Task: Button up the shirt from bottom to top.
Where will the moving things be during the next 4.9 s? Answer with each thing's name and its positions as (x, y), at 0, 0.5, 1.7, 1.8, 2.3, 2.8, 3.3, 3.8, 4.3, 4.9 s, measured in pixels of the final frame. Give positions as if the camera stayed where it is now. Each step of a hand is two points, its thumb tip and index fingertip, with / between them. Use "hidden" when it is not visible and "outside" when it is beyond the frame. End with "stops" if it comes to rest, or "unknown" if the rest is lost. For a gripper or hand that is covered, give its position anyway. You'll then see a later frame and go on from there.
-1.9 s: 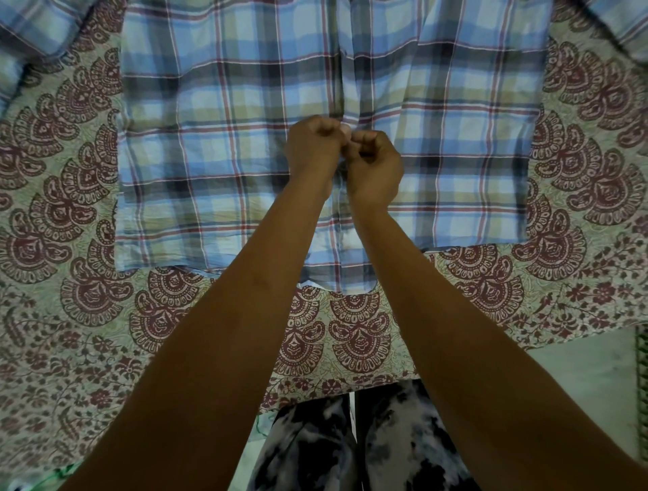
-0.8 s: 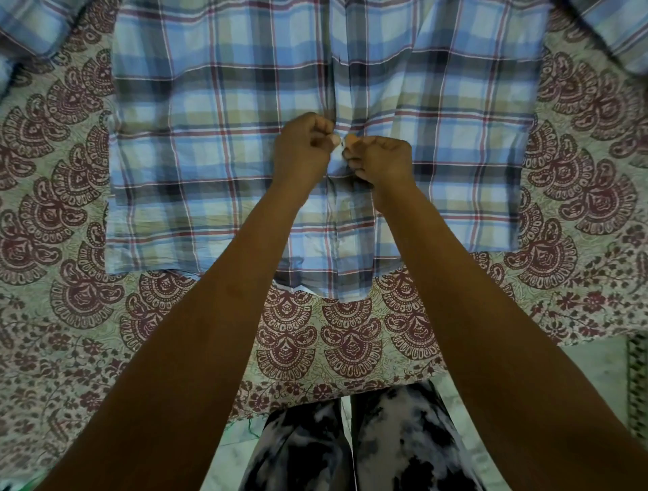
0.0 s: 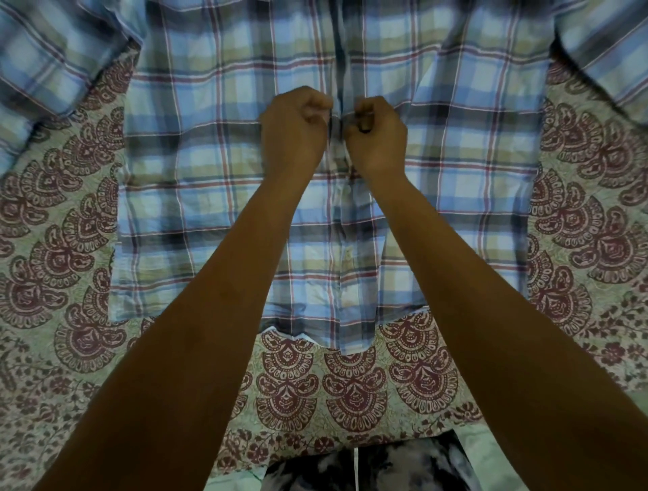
left hand: (311, 114)/(327, 106) (319, 115)/(323, 112) (321, 124)/(336, 128) (323, 130)/(337, 129) (339, 110)/(341, 116) (325, 107)/(332, 122) (312, 107)/(318, 106) (304, 25)/(319, 11) (327, 37)/(332, 12) (325, 38)/(318, 11)
right hand: (351, 126)/(351, 115) (357, 137)/(352, 133) (348, 123)/(347, 120) (344, 122)/(345, 120) (348, 116)/(345, 123) (341, 122)/(350, 125) (351, 113)/(348, 122) (328, 43)/(336, 26) (350, 48)/(342, 26) (352, 47)/(346, 24)

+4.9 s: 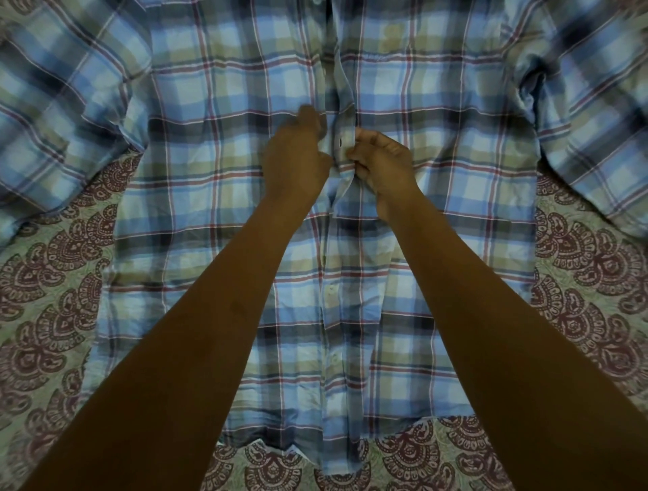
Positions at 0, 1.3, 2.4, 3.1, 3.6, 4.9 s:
left hand: (321, 148)/(315, 124) (321, 141)/(332, 150) (330, 135)/(330, 144) (312, 130)/(314, 125) (315, 62)/(318, 54) (323, 70)/(325, 64)
right hand: (347, 157)/(342, 140) (343, 163)/(341, 141) (334, 151)/(333, 150) (339, 142)/(333, 142) (334, 76)/(330, 76) (348, 76)/(335, 68)

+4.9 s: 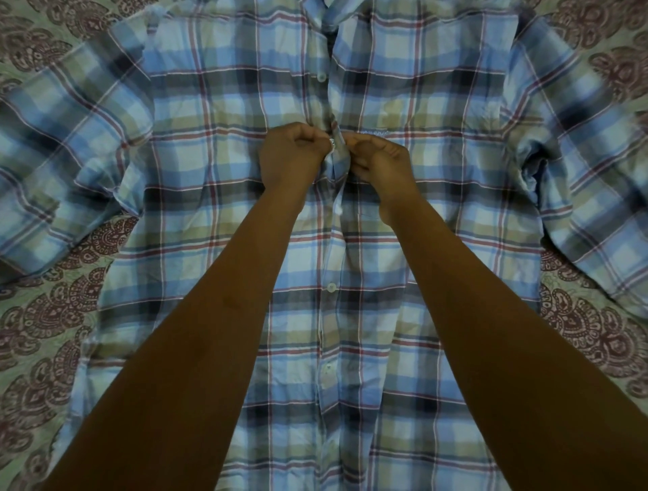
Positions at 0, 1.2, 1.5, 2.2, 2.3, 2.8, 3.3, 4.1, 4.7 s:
left hand: (327, 140)/(330, 137) (315, 133)/(322, 139) (306, 135)/(315, 137) (300, 64)/(317, 53) (309, 65)/(320, 53) (307, 60)/(324, 68) (326, 77)/(334, 74) (322, 81)/(327, 80) (330, 92)/(333, 83)
right hand: (352, 148)/(339, 142) (329, 146)/(326, 147) (329, 144)/(323, 145) (314, 71)/(339, 58) (323, 73)/(339, 63) (348, 96)/(342, 96) (353, 93)/(337, 81) (331, 81)/(333, 83) (348, 88)/(348, 94)

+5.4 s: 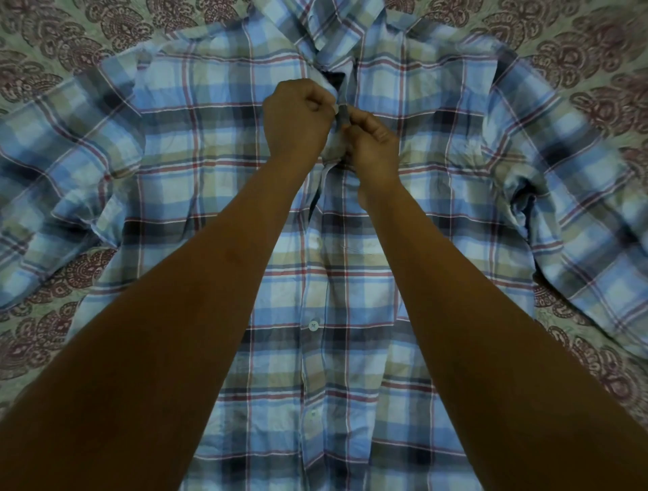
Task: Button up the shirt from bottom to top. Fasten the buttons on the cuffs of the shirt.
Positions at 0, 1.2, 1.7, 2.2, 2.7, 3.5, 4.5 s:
blue plaid long-sleeved shirt: (314, 325) (313, 326) (315, 323) (316, 321) (312, 337) (312, 337) (392, 374)
left hand: (322, 108)/(330, 104) (308, 114)/(312, 115) (310, 120)/(316, 121) (269, 112)/(273, 108) (287, 260)/(298, 244) outside outside
right hand: (345, 136)/(336, 120) (325, 110)/(323, 116) (334, 108)/(330, 118) (336, 121)/(335, 126) (383, 292)/(378, 277) outside outside

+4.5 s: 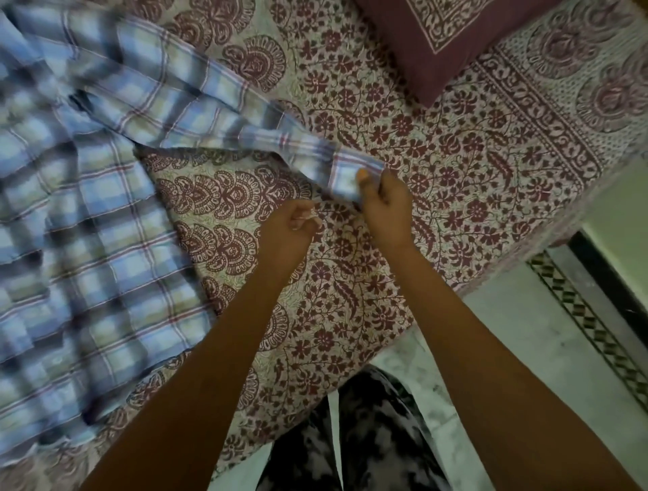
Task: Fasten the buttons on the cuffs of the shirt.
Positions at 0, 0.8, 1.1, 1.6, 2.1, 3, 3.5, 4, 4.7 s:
blue plaid long-sleeved shirt: (40, 258) (44, 251) (60, 253) (44, 248) (40, 253) (41, 252) (38, 252) (34, 254) (40, 255)
left hand: (318, 218)/(316, 205) (350, 217)/(323, 194) (352, 198)/(332, 174) (314, 201)/(318, 198) (306, 198)/(309, 184) (305, 196)/(311, 191) (296, 201)/(303, 198) (303, 207)/(301, 205) (300, 214)/(304, 214)
right hand: (363, 172)/(356, 174) (358, 205)/(369, 203) (362, 199)/(367, 201) (360, 168)/(368, 182) (334, 179)/(336, 182) (318, 194)/(326, 190) (311, 198)/(317, 192) (311, 212)/(322, 234) (309, 206)/(313, 191)

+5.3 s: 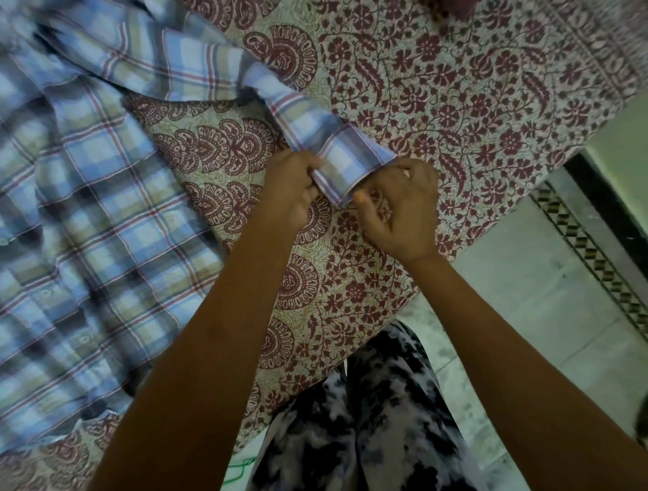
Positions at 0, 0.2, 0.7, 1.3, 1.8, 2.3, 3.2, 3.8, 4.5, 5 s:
blue plaid long-sleeved shirt: (35, 228) (35, 228) (20, 227) outside outside outside outside outside (32, 239) (54, 229)
left hand: (322, 165)/(324, 148) (335, 182)/(340, 158) (327, 203)/(327, 192) (250, 318)/(225, 251) outside outside outside outside outside outside
right hand: (359, 184)/(364, 187) (379, 152)/(366, 162) (390, 167)/(394, 162) (350, 288)/(352, 226) outside/(16, 433) outside outside outside outside outside

